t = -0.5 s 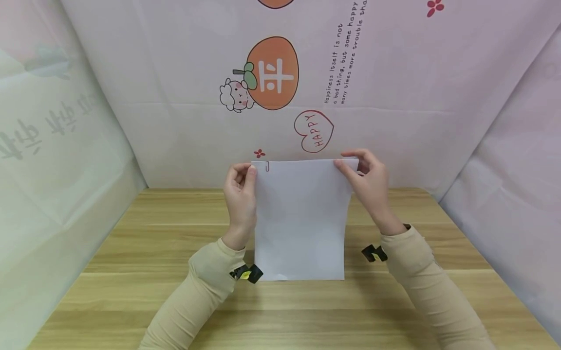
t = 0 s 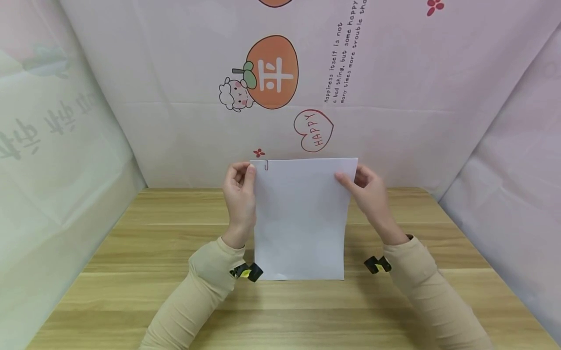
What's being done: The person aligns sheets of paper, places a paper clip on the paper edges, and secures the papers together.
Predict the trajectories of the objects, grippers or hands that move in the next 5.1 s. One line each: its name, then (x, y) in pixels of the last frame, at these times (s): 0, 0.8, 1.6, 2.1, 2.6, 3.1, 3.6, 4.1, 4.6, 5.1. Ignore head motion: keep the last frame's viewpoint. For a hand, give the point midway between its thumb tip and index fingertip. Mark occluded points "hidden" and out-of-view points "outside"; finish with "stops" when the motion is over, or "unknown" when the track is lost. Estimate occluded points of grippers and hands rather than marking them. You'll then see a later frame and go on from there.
left hand: (258, 165) (257, 165) (256, 165) (262, 174) (265, 186) (266, 195) (268, 205) stops
right hand: (345, 172) (335, 196) (332, 201) (333, 199) (333, 198) (333, 198) (334, 198) (335, 197) (335, 198) (334, 202)

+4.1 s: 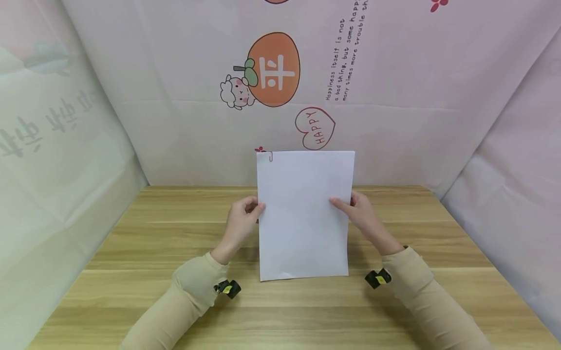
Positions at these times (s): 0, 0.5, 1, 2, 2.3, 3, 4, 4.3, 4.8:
stack of white paper with a red paper clip: (304, 215) (303, 216) (303, 217) (303, 220) (302, 221) (301, 222) stops
right hand: (337, 196) (336, 197) (336, 200) (333, 203) (333, 202) (332, 204) stops

